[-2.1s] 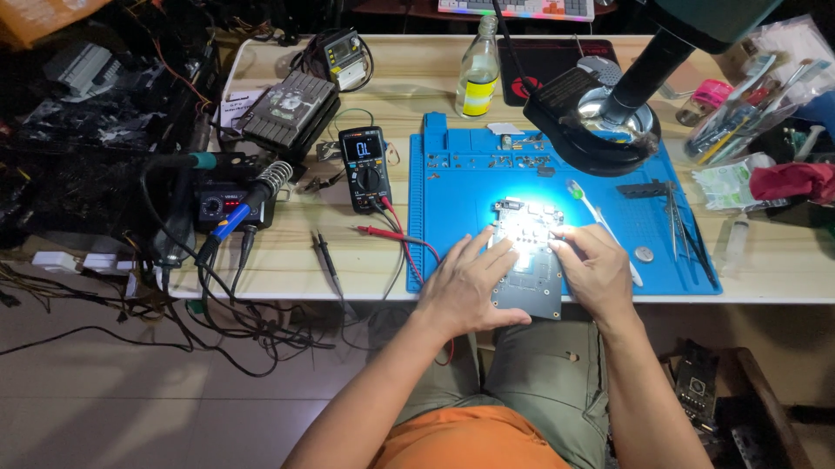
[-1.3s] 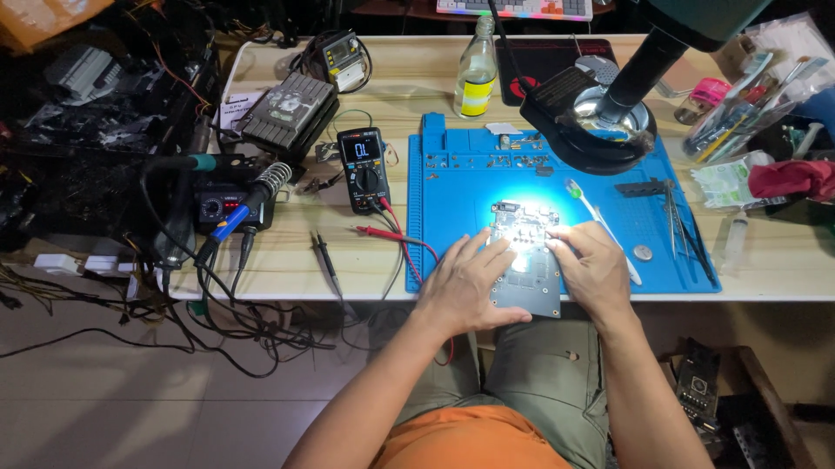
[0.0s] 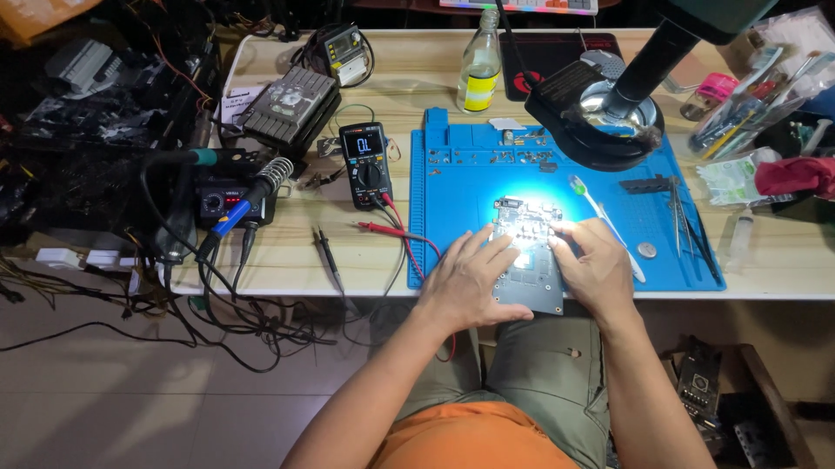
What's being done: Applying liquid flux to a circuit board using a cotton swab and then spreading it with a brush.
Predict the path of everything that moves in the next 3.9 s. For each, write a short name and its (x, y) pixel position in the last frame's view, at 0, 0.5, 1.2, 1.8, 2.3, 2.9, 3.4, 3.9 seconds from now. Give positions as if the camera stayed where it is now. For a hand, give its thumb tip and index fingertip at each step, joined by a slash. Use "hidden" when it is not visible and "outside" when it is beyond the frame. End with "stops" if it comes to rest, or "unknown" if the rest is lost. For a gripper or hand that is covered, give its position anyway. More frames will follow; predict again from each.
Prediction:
white toothbrush with green bristles: (608, 227) (608, 227) (608, 227) (610, 227) (619, 231) (594, 230) (572, 236) (603, 243)
right hand: (553, 240)/(553, 229) (553, 239)/(554, 230) (552, 238)/(555, 231) (607, 243)/(608, 227) (627, 240)/(626, 225) (605, 241)/(584, 227) (600, 251)/(574, 235) (627, 265)/(597, 241)

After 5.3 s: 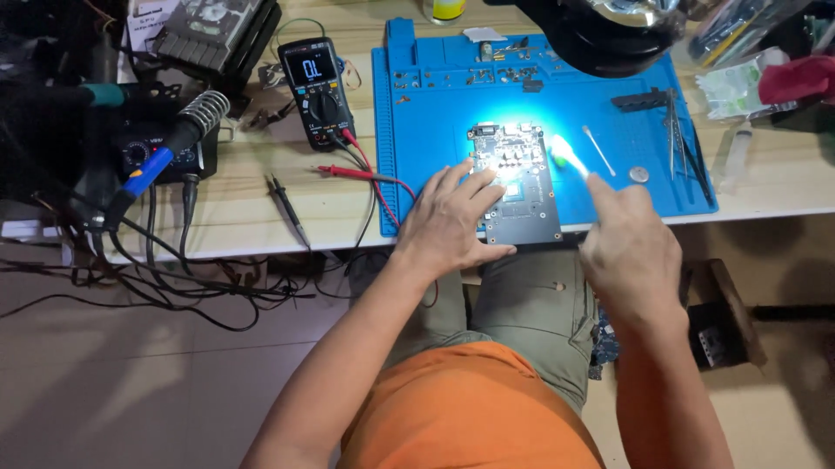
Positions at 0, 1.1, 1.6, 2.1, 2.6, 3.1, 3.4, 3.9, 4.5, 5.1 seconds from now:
white toothbrush with green bristles: (592, 184) (572, 187) (574, 169) (543, 175) (548, 171) (543, 165) (531, 198) (526, 208) (519, 194) (560, 204)
right hand: (608, 217)/(589, 177) (587, 221)/(567, 186) (601, 192)/(571, 165) (554, 201)/(539, 173) (560, 198)/(546, 168) (561, 198)/(538, 164) (547, 236)/(531, 202) (541, 243)/(526, 208) (540, 222)/(519, 191) (576, 232)/(557, 200)

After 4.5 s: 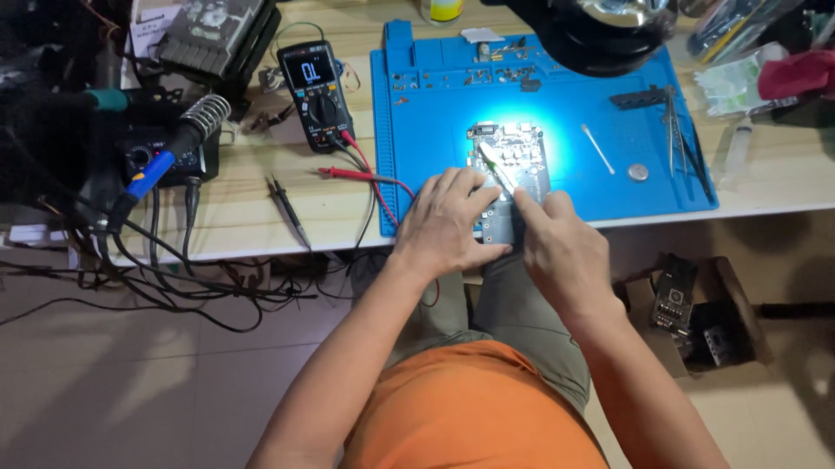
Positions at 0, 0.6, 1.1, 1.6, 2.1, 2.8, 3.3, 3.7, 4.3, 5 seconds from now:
white toothbrush with green bristles: (518, 194) (559, 203) (566, 196) (553, 191) (579, 208) (542, 172) (641, 135) (601, 129) (606, 142) (606, 142)
right hand: (539, 222)/(518, 191) (576, 232)/(556, 200) (577, 233)/(561, 196) (564, 233)/(553, 192) (600, 237)/(578, 203) (557, 198)/(535, 172) (644, 163)/(638, 127) (575, 159)/(570, 144) (539, 164)/(542, 157) (532, 171)/(529, 161)

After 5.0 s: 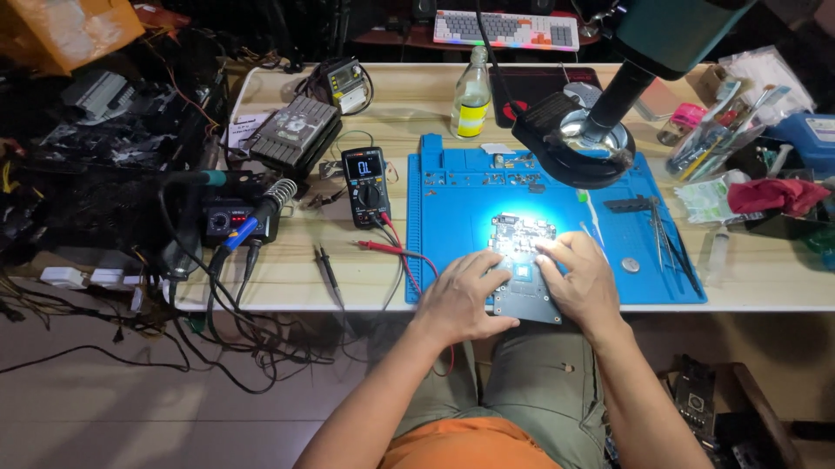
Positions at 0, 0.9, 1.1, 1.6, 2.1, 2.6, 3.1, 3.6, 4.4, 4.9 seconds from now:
right hand: (540, 256)/(537, 247) (532, 250)/(525, 236) (533, 251)/(520, 235) (535, 250)/(522, 229) (534, 250)/(519, 228) (533, 250)/(520, 229) (533, 251)/(516, 228) (532, 250)/(514, 233) (528, 252)/(519, 236) (528, 251)/(523, 240)

